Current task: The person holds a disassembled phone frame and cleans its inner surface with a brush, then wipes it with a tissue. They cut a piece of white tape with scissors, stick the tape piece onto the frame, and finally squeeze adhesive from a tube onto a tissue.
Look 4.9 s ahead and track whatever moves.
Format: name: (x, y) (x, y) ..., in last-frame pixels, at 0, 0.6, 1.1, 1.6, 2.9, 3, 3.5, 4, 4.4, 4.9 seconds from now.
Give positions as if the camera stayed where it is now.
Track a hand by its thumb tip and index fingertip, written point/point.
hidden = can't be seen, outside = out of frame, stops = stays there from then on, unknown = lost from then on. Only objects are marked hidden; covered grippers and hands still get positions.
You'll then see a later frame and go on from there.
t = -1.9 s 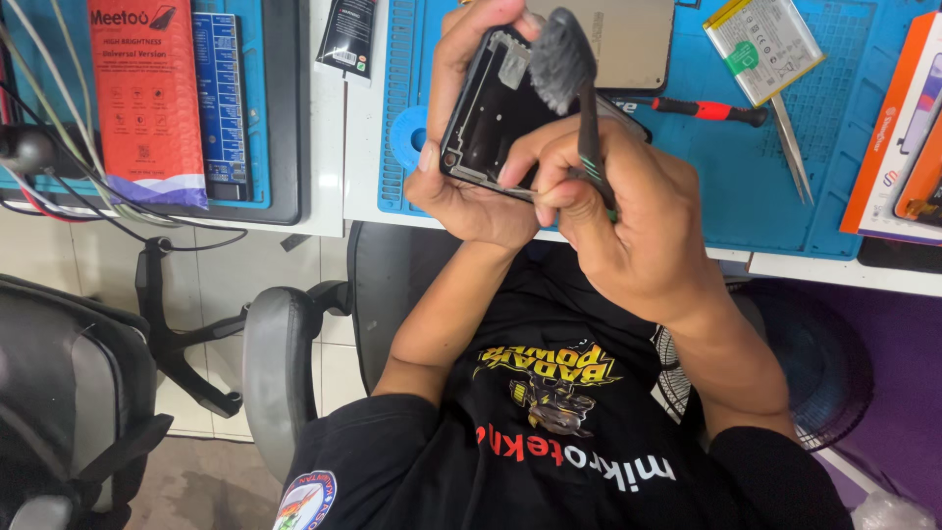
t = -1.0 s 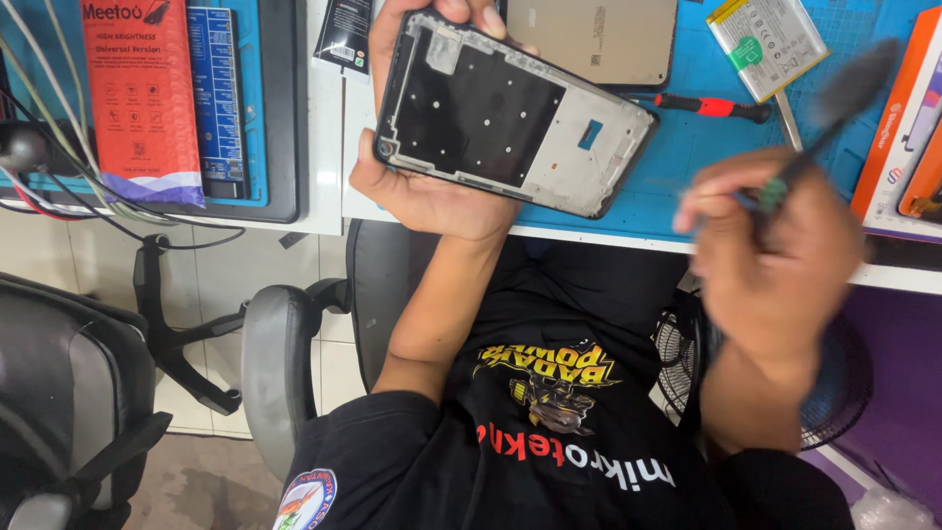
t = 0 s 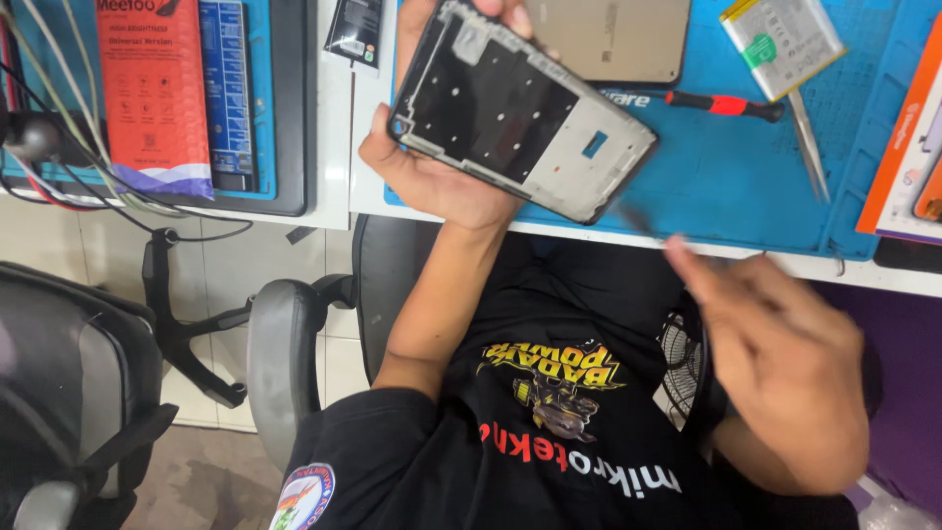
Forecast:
black and silver phone frame: (523, 112) (534, 143) (503, 151) (508, 133) (606, 117) (624, 131) (648, 159) (638, 127) (608, 105) (567, 95)
black and green toothbrush: (670, 247) (556, 231) (656, 238) (642, 190) hidden hidden (669, 124) (632, 167) (631, 235) (702, 220)
left hand: (379, 122)/(457, 4) (358, 183)/(407, 50) (350, 221)/(362, 96) (382, 221)/(389, 96) (488, 26)/outside outside outside outside/(710, 25) outside outside
right hand: (676, 268)/(646, 205) (580, 256)/(578, 216) (654, 272)/(656, 260) (643, 237)/(653, 208) (766, 183)/(745, 158) (746, 216)/(702, 184) (778, 184)/(711, 146) (716, 231)/(648, 183) (713, 303)/(645, 247) (748, 260)/(710, 219)

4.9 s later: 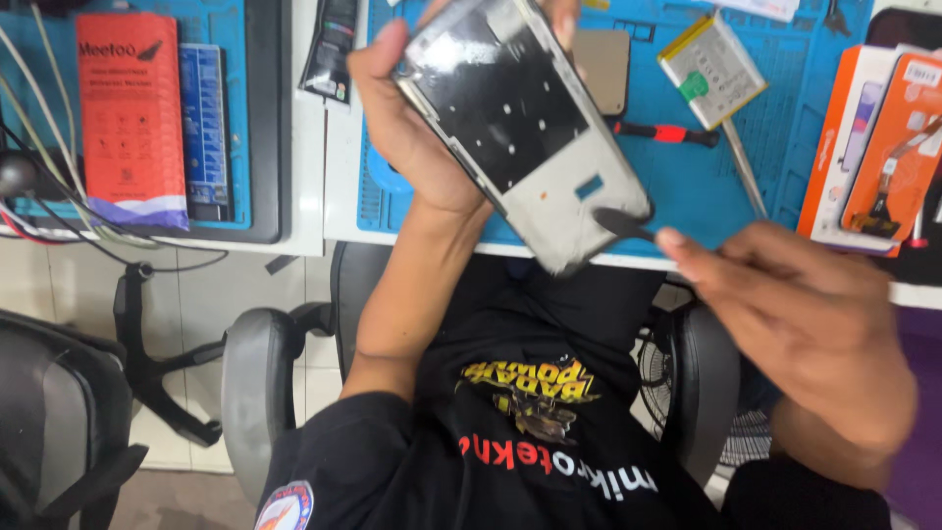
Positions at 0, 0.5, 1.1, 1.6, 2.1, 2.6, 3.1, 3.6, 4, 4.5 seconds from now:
black and silver phone frame: (523, 127) (504, 169) (481, 226) (463, 236) (442, 291) (436, 303) (440, 254) (438, 274) (444, 281) (439, 313)
black and green toothbrush: (655, 237) (652, 288) (706, 241) (661, 297) (681, 385) (687, 372) (690, 308) (731, 253) (742, 274) (736, 266)
left hand: (378, 21)/(523, 22) (314, 160)/(422, 79) (287, 265)/(372, 146) (274, 293)/(349, 171) (171, 378)/(277, 218) (160, 400)/(267, 237) (183, 387)/(301, 220) (166, 391)/(294, 226) (156, 398)/(293, 226) (115, 449)/(272, 244)
right hand: (700, 273)/(661, 236) (701, 297)/(683, 271) (728, 273)/(731, 239) (688, 325)/(678, 288) (710, 414)/(675, 381) (721, 403)/(684, 375) (700, 337)/(678, 309) (737, 278)/(709, 237) (765, 321)/(735, 286) (748, 307)/(754, 276)

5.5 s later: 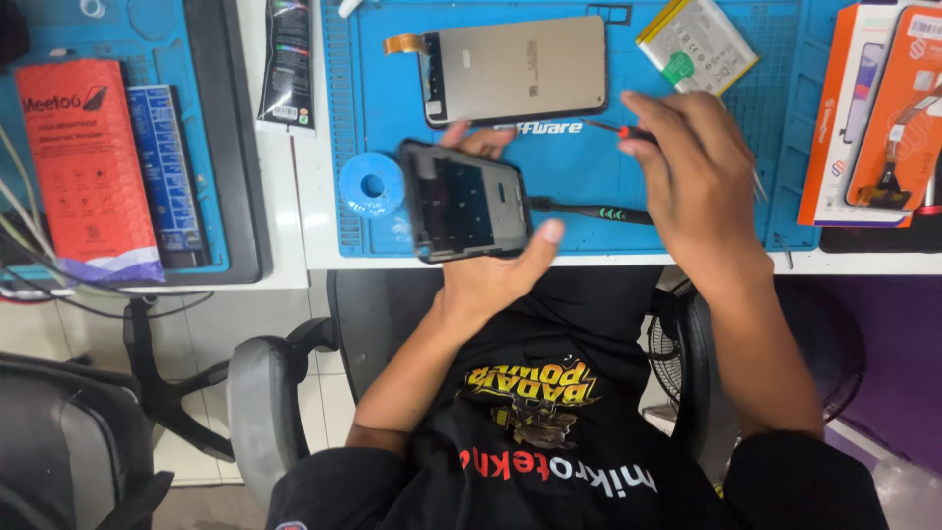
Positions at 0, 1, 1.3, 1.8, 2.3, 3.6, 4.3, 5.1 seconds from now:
black and silver phone frame: (465, 202) (421, 415) (410, 413) (416, 401) (382, 372) (439, 399) (366, 319) (407, 204)
black and green toothbrush: (606, 213) (606, 213) (606, 213) (606, 213) (606, 213) (606, 213) (606, 213) (642, 206)
red and black screwdriver: (633, 134) (577, 387) (574, 379) (578, 337) (569, 349) (599, 331) (706, 211) (688, 165)
left hand: (554, 220)/(456, 124) (497, 432)/(287, 450) outside/(259, 425) outside/(379, 363) (341, 514)/(345, 312) (377, 507)/(420, 337) (281, 447)/(364, 273) (273, 291)/(447, 183)
right hand: (636, 149)/(634, 124) (567, 359)/(584, 330) (569, 362)/(576, 324) (583, 334)/(588, 297) (573, 339)/(570, 302) (613, 332)/(611, 285) (668, 183)/(669, 141) (698, 213)/(665, 215)

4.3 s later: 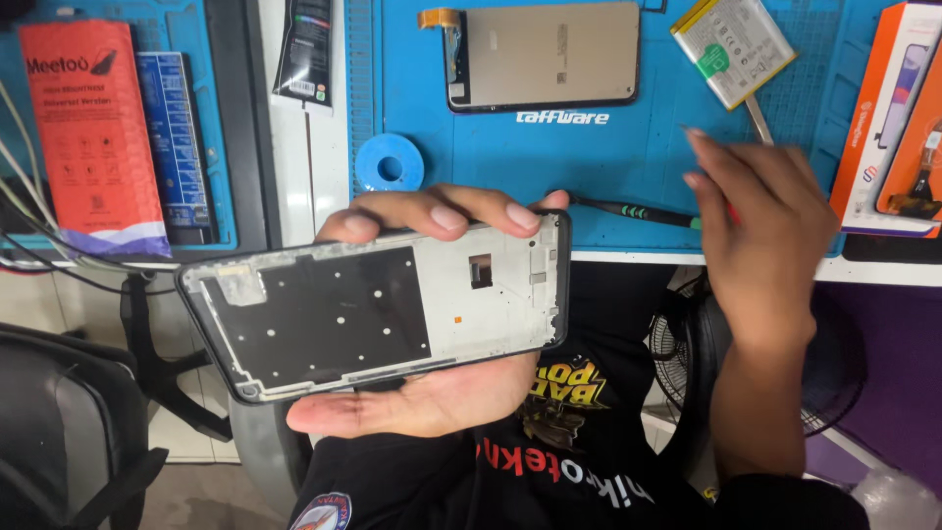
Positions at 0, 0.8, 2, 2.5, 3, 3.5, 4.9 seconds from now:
black and silver phone frame: (380, 306) (426, 190) (602, 120) (666, 150) (684, 193) (660, 228) (646, 187)
black and green toothbrush: (642, 213) (671, 202) hidden (687, 256) (682, 235) (676, 205) (727, 179)
red and black screwdriver: (732, 212) (729, 165) stops
left hand: (287, 433)/(381, 259) (284, 273)/(470, 170) (483, 60)/(665, 69) (566, 79)/(706, 86) (598, 125)/(677, 143) (615, 129)/(701, 167) (600, 119)/(699, 140)
right hand: (689, 182)/(694, 137) (720, 213)/(688, 214) (673, 324)/(617, 287) (755, 308)/(639, 279) (668, 335)/(601, 288) (655, 222)/(698, 193) (680, 186)/(668, 176)

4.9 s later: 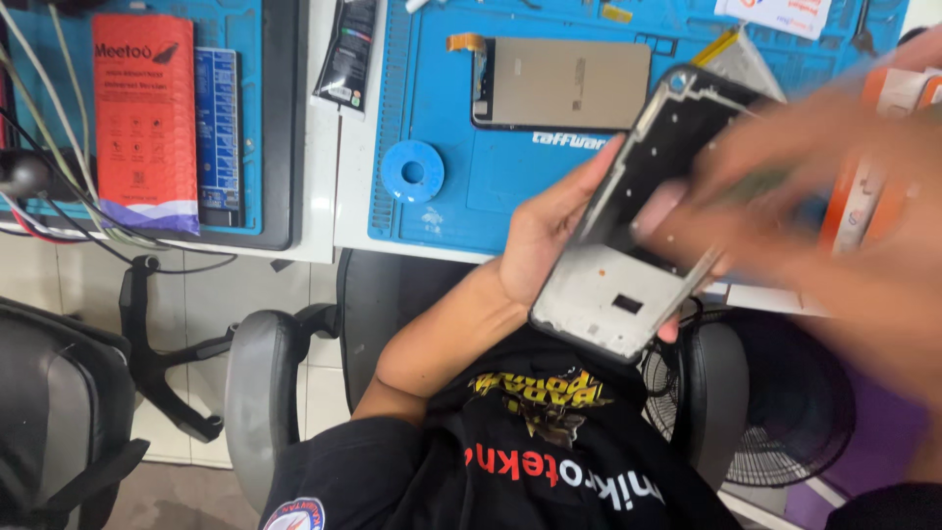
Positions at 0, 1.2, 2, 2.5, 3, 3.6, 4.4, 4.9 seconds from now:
black and silver phone frame: (648, 213) (641, 245) (642, 242) (618, 247) (628, 236) (618, 240) (608, 239) (596, 239)
black and green toothbrush: (721, 199) (730, 191) (687, 114) (655, 216) (882, 66) (677, 126) (664, 133) (632, 257)
left hand: (609, 147)/(700, 174) (580, 174)/(697, 188) (569, 184)/(677, 212) (561, 175)/(671, 219) (560, 180)/(671, 190) (558, 188)/(658, 223) (550, 187)/(645, 231) (540, 190)/(640, 244)
right hand: (679, 207)/(669, 199) (737, 174)/(794, 158) (664, 166)/(664, 99) (687, 167)/(656, 154) (732, 83)/(755, 22) (617, 163)/(630, 121) (588, 198)/(616, 118) (589, 175)/(603, 153)

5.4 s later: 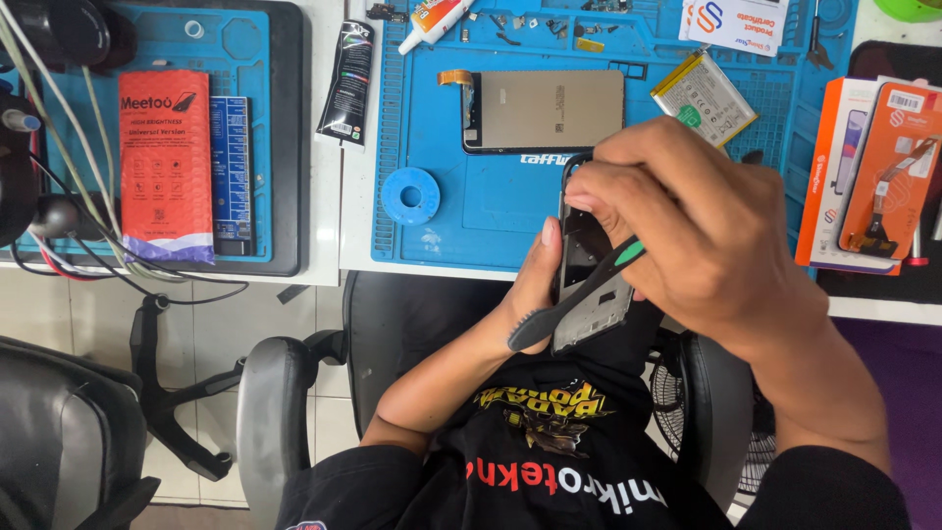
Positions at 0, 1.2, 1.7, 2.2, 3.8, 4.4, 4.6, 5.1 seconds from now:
black and silver phone frame: (589, 258) (585, 208) (571, 219) (565, 262) (562, 256) (566, 254) (568, 255) (549, 226)
black and green toothbrush: (596, 280) (669, 288) (613, 247) (627, 235) (687, 52) (557, 236) (556, 234) (560, 277)
left hand: (540, 217)/(631, 246) (556, 279)/(589, 169) (543, 283)/(587, 180) (539, 300)/(599, 222) (469, 224)/(598, 194) (495, 218)/(559, 146) (499, 224)/(565, 150) (496, 219)/(562, 140)
right hand: (585, 192)/(591, 172) (577, 267)/(584, 264) (570, 274)/(581, 265) (577, 272)/(586, 264) (609, 61)/(614, 66) (618, 298)/(556, 236) (624, 310)/(574, 247) (630, 337)/(582, 274)

